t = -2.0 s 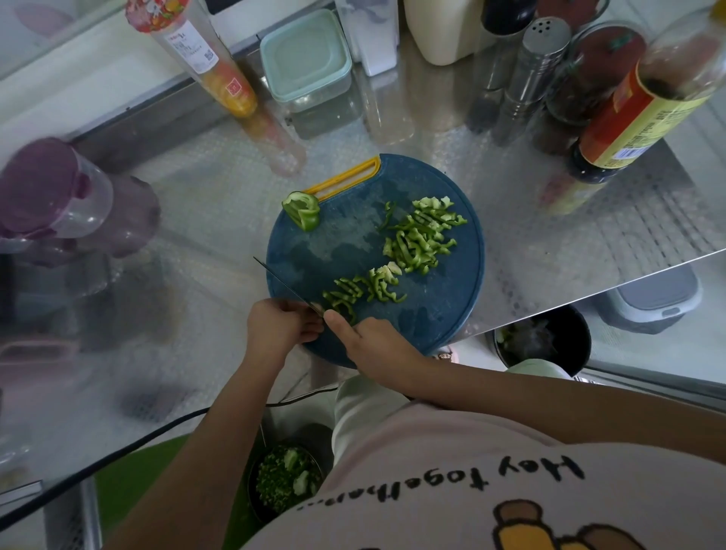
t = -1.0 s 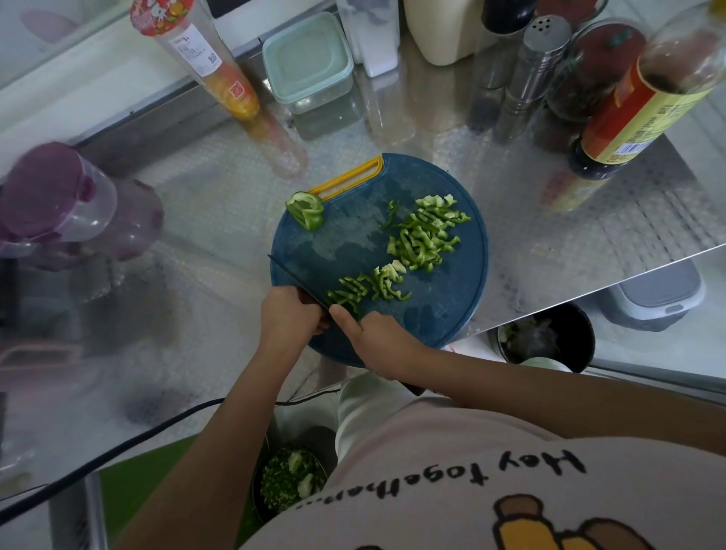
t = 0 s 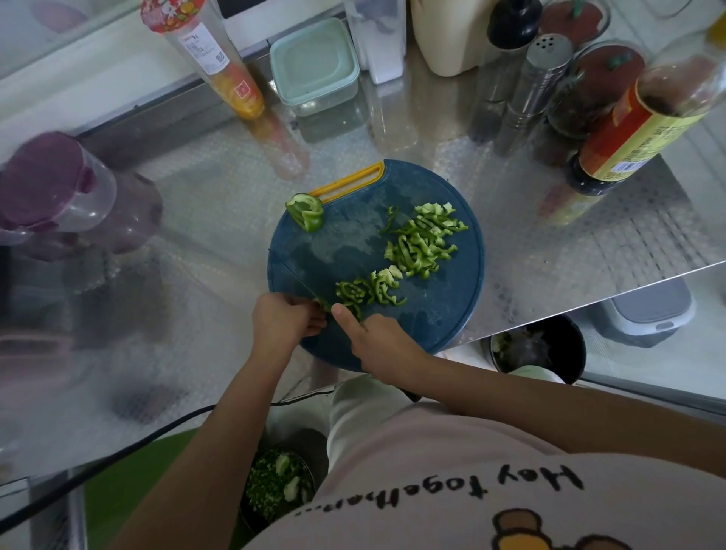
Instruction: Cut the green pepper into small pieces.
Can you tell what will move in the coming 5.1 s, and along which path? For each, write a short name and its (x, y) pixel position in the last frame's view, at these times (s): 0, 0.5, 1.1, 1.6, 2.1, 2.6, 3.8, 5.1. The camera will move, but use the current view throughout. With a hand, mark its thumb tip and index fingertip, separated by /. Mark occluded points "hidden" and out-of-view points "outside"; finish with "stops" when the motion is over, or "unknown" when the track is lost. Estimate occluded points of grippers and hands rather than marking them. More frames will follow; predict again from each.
black kitchen knife: (322, 302) (315, 305) (314, 287) (346, 263) (368, 241) (372, 247) (338, 315) (327, 316)
large green pepper chunk: (305, 211) (305, 211) (305, 211) (305, 211) (305, 211) (307, 210) (289, 302) (316, 308)
left hand: (312, 310)/(318, 311) (310, 313)/(315, 311) (316, 309)/(320, 312) (309, 296)/(313, 304) (303, 253)/(307, 275) (330, 236)/(295, 185) (306, 323)/(286, 293) (329, 318)/(306, 311)
right hand: (362, 326)/(364, 297) (344, 311)/(345, 327) (320, 285)/(338, 325) (352, 254)/(371, 305) (375, 234)/(387, 290) (378, 242)/(389, 297) (345, 305)/(364, 357) (343, 329)/(377, 368)

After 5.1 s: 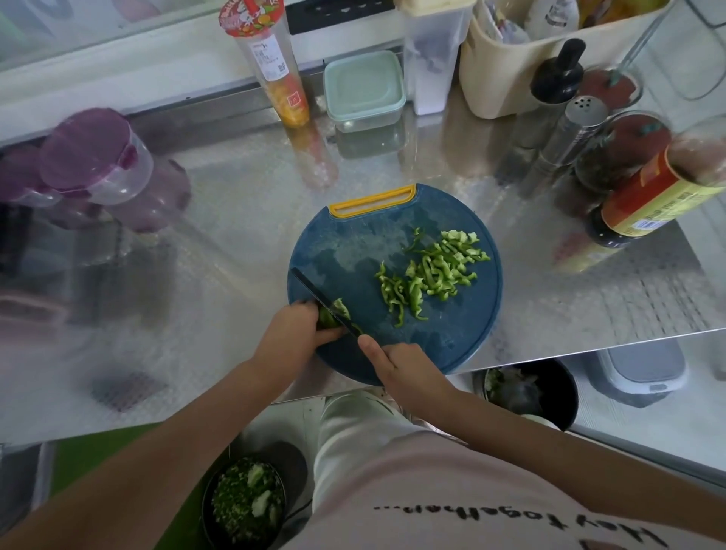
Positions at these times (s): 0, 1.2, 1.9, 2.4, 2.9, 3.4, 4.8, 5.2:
black kitchen knife: (346, 322) (361, 292) (341, 317) (339, 311) (350, 302) (341, 320) (346, 309) (332, 323)
left hand: (344, 325)/(322, 315) (347, 323)/(324, 311) (342, 326)/(328, 305) (342, 325)/(327, 305) (344, 330)/(324, 314) (346, 330)/(326, 298) (341, 330)/(317, 313) (336, 337)/(321, 312)
right hand: (359, 337)/(389, 380) (366, 288)/(390, 331) (358, 328)/(389, 368) (356, 318)/(374, 345) (359, 306)/(363, 351) (359, 330)/(384, 375) (352, 312)/(380, 355) (347, 333)/(384, 373)

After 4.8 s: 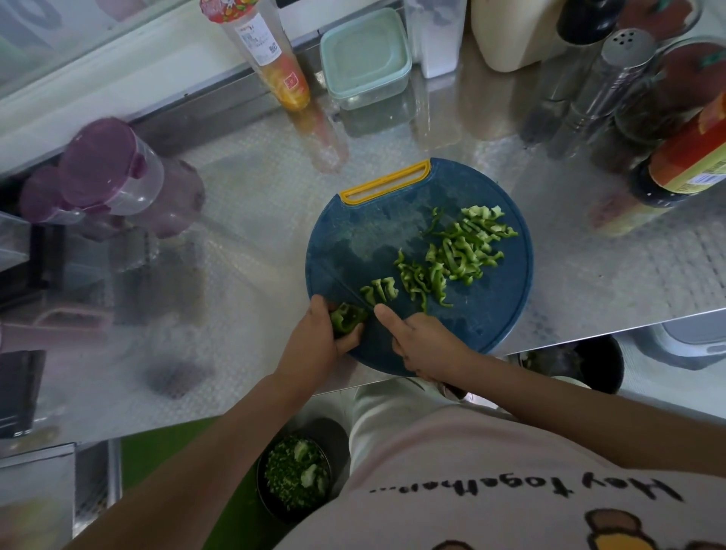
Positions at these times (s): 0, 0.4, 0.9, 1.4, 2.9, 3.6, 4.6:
black kitchen knife: (365, 304) (351, 320) (349, 317) (333, 303) (360, 320) (358, 316) (357, 323)
left hand: (363, 323)/(337, 308) (359, 330)/(342, 306) (360, 330)/(338, 295) (358, 327)/(336, 290) (366, 319)/(360, 319) (365, 325)/(338, 280) (367, 323)/(346, 288)
right hand: (372, 307)/(404, 349) (368, 329)/(409, 367) (364, 328)/(391, 363) (343, 310)/(372, 343) (378, 331)/(411, 366) (374, 330)/(411, 362) (378, 333)/(407, 375)

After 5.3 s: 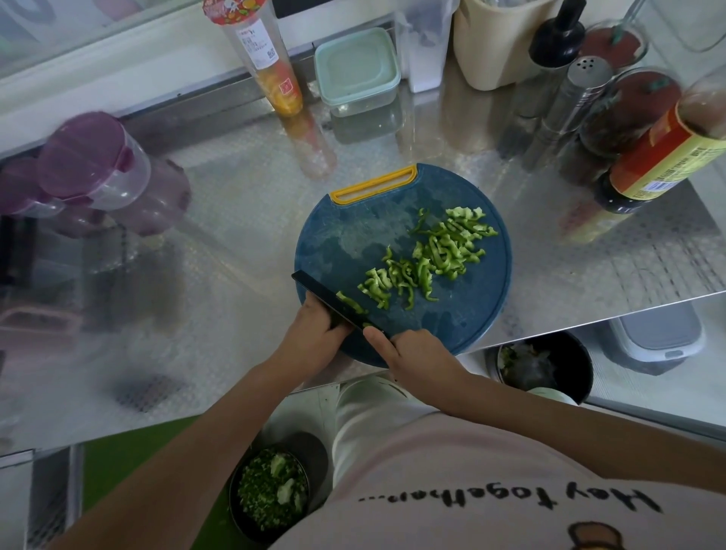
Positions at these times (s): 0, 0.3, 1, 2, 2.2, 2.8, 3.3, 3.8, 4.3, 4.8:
black kitchen knife: (349, 318) (346, 314) (355, 291) (350, 321) (358, 319) (351, 316) (337, 296) (346, 306) (349, 312) (354, 313)
left hand: (358, 317)/(346, 273) (354, 317)/(342, 273) (353, 314)/(334, 299) (349, 314)/(341, 321) (350, 314)/(338, 310) (349, 314)/(332, 292) (348, 318)/(328, 301) (348, 311)/(330, 297) (343, 315)/(336, 308) (349, 313)/(329, 291)
right hand: (367, 326)/(392, 366) (360, 327)/(382, 356) (362, 294)/(372, 332) (368, 332)/(407, 368) (373, 330)/(412, 367) (363, 327)/(398, 365) (352, 301)/(359, 329) (366, 311)/(407, 354) (366, 320)/(413, 356) (373, 318)/(417, 352)

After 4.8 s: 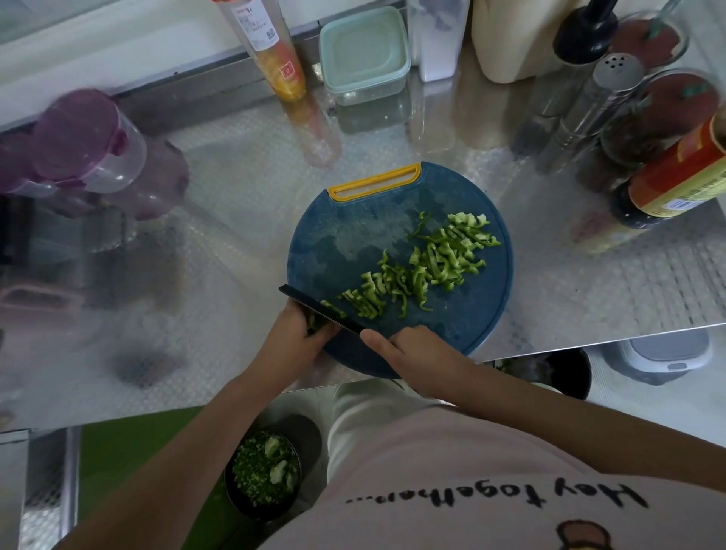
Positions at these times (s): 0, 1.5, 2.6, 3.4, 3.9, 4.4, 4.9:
black kitchen knife: (344, 322) (336, 329) (335, 336) (340, 334) (332, 322) (335, 311) (332, 334)
left hand: (341, 319)/(322, 294) (336, 322)/(312, 319) (327, 324)/(317, 323) (334, 327)/(315, 309) (331, 332)/(314, 311) (330, 334)/(317, 313) (329, 325)/(317, 322)
right hand: (364, 329)/(406, 366) (355, 337)/(402, 373) (352, 349)/(392, 383) (364, 350)/(377, 364) (374, 332)/(370, 292) (344, 314)/(368, 355) (352, 344)/(392, 381)

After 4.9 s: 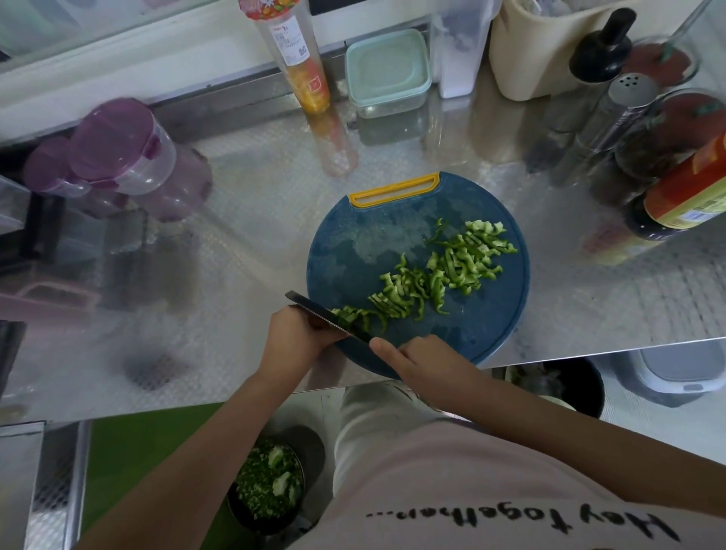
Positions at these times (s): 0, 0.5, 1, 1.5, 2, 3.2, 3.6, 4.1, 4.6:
black kitchen knife: (352, 331) (350, 334) (365, 339) (393, 314) (361, 335) (356, 340) (352, 334) (350, 336) (349, 330)
large green pepper chunk: (343, 319) (339, 319) (330, 328) (343, 325) (348, 327) (348, 329) stops
left hand: (347, 325)/(335, 322) (345, 325)/(329, 328) (340, 344)/(325, 325) (351, 336)/(335, 308) (333, 326)/(334, 329) (330, 324)/(339, 331) (334, 319)/(341, 327) (337, 320)/(342, 331) (343, 331)/(344, 331)
right hand: (372, 341)/(410, 381) (365, 347)/(399, 383) (373, 340)/(401, 390) (396, 323)/(418, 374) (375, 349)/(401, 388) (374, 352)/(411, 392) (370, 349)/(407, 387) (367, 351)/(402, 385) (364, 343)/(398, 376)

